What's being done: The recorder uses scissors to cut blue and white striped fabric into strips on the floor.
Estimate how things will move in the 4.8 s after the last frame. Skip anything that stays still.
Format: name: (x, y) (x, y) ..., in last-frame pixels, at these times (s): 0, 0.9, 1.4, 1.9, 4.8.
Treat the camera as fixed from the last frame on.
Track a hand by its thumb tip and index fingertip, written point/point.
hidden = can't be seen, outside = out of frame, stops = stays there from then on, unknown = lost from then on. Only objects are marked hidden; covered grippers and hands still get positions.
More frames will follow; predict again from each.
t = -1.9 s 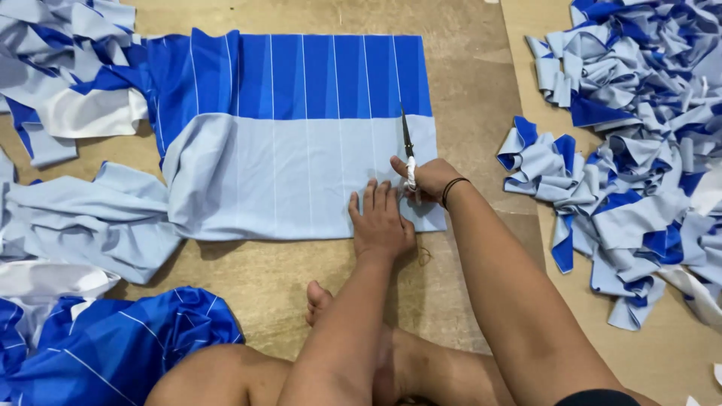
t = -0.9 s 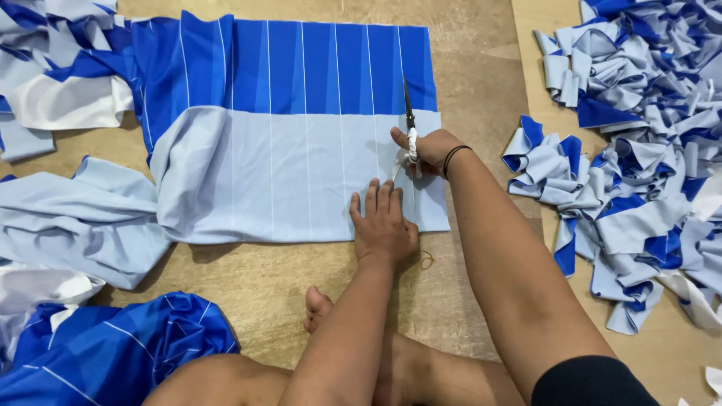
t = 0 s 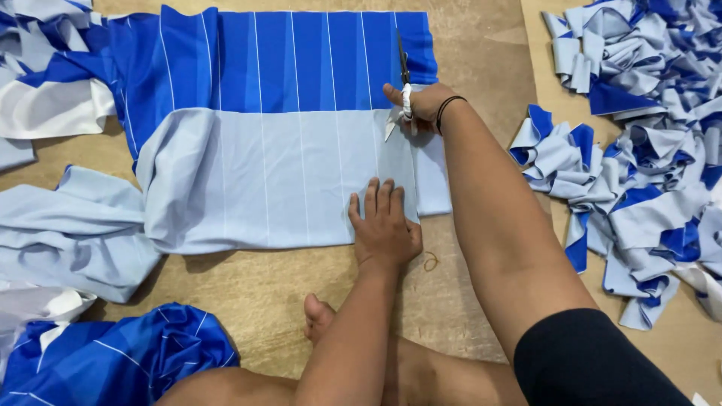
scissors with white wrapped handles: (405, 77) (407, 56) (505, 174) (513, 260) (543, 296)
blue striped fabric panel with pale underside: (276, 132) (276, 132) (276, 132) (276, 132) (258, 126)
blue and pale blue fabric strip: (428, 152) (428, 152) (536, 176) (550, 267) (524, 221)
right hand: (381, 88)/(403, 112) (385, 63)/(405, 89) (486, 205)/(519, 209) (511, 303)/(521, 300) (559, 207)/(579, 201)

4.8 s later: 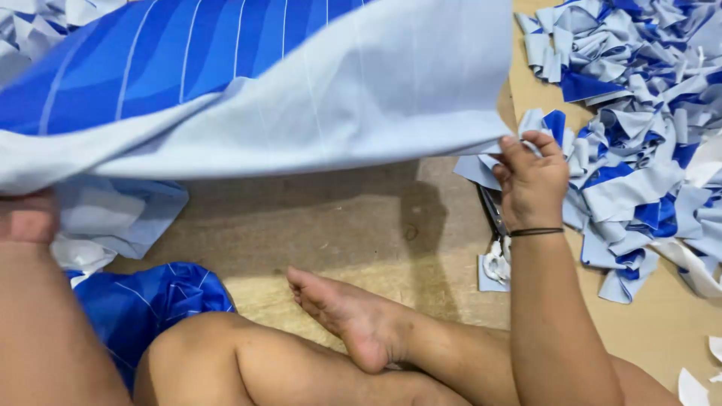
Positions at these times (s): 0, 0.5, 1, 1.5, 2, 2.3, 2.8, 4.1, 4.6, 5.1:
blue striped fabric panel with pale underside: (265, 85) (244, 111) (261, 140) (264, 137) (284, 157) (288, 183) (281, 186) (288, 162) (305, 157) (300, 146)
right hand: (510, 136)/(529, 131) (438, 167)/(452, 163) (460, 186)/(478, 172) (442, 164)/(441, 155) (494, 237)/(491, 223) (484, 226)/(477, 217) (501, 217)/(497, 218) (539, 208)/(532, 207) (570, 216)/(557, 220) (571, 214)/(555, 219)

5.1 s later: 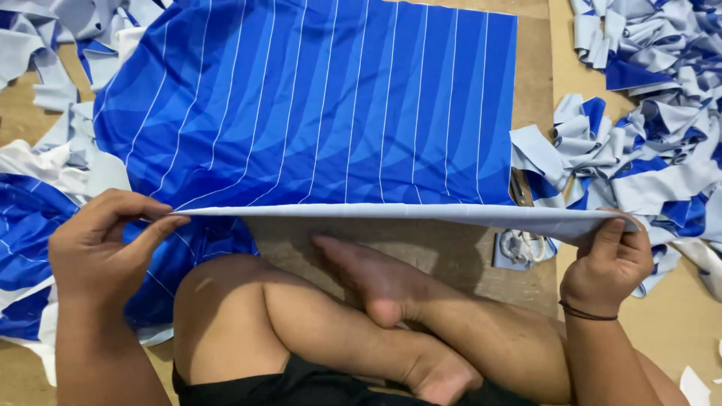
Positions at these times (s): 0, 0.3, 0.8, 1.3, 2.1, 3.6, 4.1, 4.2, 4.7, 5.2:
scissors with white wrapped handles: (522, 198) (522, 198) (522, 198) (522, 198) (522, 198) (522, 198) (522, 198) (522, 198) (551, 176) (550, 220)
blue striped fabric panel with pale underside: (316, 118) (342, 117) (368, 101) (344, 56) (349, 42) (343, 76) stops
blue and pale blue fabric strip: (538, 165) (538, 165) (538, 165) (538, 165) (538, 165) (538, 165) (579, 186) (569, 218) (608, 229) (602, 232)
left hand: (179, 218)/(164, 213) (181, 219)/(166, 214) (206, 103)/(199, 93) (272, 20)/(265, 18) (288, 27)/(280, 18) (427, 162)/(416, 115) (427, 167)/(422, 128) (427, 169)/(422, 130) (424, 174)/(417, 134) (423, 171)/(418, 135)
right hand: (620, 218)/(599, 222) (613, 210)/(596, 210) (620, 147)/(605, 151) (535, 57)/(533, 73) (508, 50)/(519, 61) (546, 197)/(573, 174) (544, 193)/(577, 172) (569, 189)/(604, 186) (491, 193)/(543, 166) (462, 195)/(483, 161)

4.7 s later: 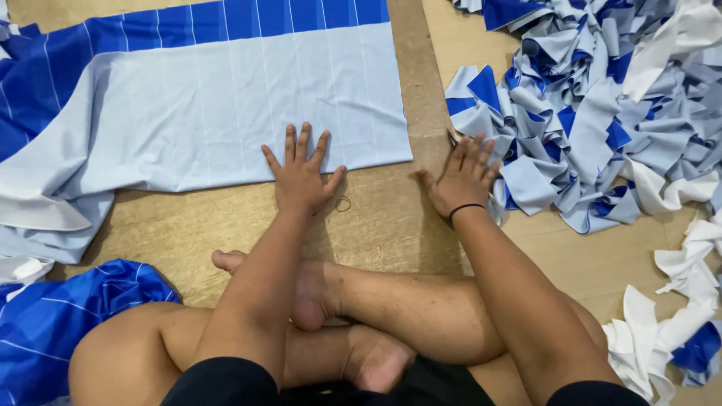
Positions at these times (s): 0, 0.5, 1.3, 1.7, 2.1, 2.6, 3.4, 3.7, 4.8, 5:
scissors with white wrapped handles: (455, 144) (479, 184) (479, 184) (479, 184) (479, 184) (479, 184) (479, 184) (487, 176) (516, 208) (525, 193)
left hand: (342, 168)/(325, 130) (340, 166)/(326, 131) (343, 167)/(322, 126) (320, 84)/(285, 44) (331, 81)/(295, 44) (329, 79)/(289, 39) (352, 167)/(327, 128) (355, 165)/(331, 127) (364, 167)/(340, 128) (364, 166)/(339, 128)
right hand: (411, 172)/(455, 134) (384, 181)/(397, 142) (388, 177)/(400, 140) (380, 179)/(385, 137) (378, 177)/(386, 138) (380, 176)/(386, 138) (407, 167)/(430, 132) (478, 210)/(495, 194) (516, 205)/(508, 209) (506, 218)/(502, 220)

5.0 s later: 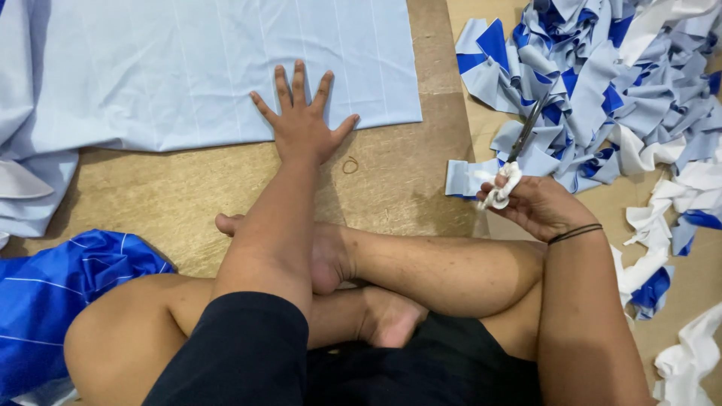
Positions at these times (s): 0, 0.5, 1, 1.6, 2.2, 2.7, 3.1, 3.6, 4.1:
scissors with white wrapped handles: (516, 156) (419, 165) (399, 166) (395, 158) (393, 143) (392, 131) (387, 111) (391, 94) (385, 70)
right hand: (499, 180)/(494, 181) (413, 200)/(414, 196) (386, 190)/(398, 207) (378, 175)/(393, 200) (371, 165)/(389, 188) (372, 153)/(385, 171) (369, 126)/(383, 149) (372, 112)/(392, 135) (363, 89)/(387, 113)

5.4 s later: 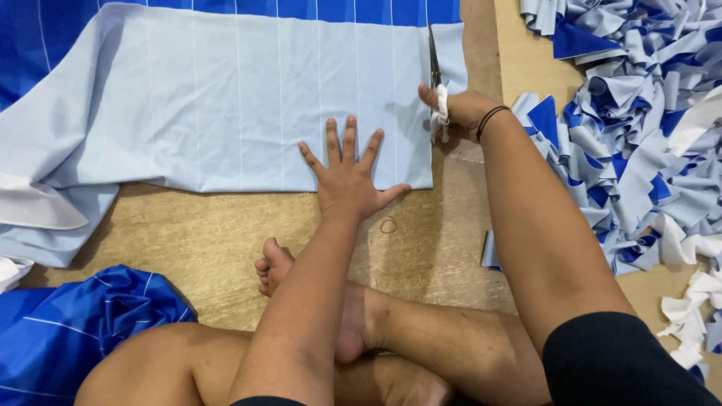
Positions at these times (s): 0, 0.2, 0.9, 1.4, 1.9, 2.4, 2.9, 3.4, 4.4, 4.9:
scissors with white wrapped handles: (437, 81) (436, 67) (435, 33) (434, 27) (524, 80) (499, 159) (413, 247) (403, 233) (401, 195) (401, 172)
blue and pale blue fabric strip: (451, 56) (451, 56) (451, 56) (451, 56) (540, 66) (534, 139) stops
left hand: (407, 190)/(379, 131) (407, 187)/(379, 128) (408, 187)/(380, 129) (407, 189)/(380, 131) (406, 187)/(377, 128) (409, 186)/(373, 127) (372, 165)/(375, 127) (377, 170)/(377, 130) stops
right hand: (416, 95)/(431, 117) (413, 81)/(428, 100) (416, 42)/(430, 65) (410, 36)/(429, 59) (494, 79)/(494, 100) (483, 172)/(477, 194) (397, 266)/(412, 292) (381, 256)/(399, 279) (383, 210)/(396, 241) (380, 191)/(393, 213)

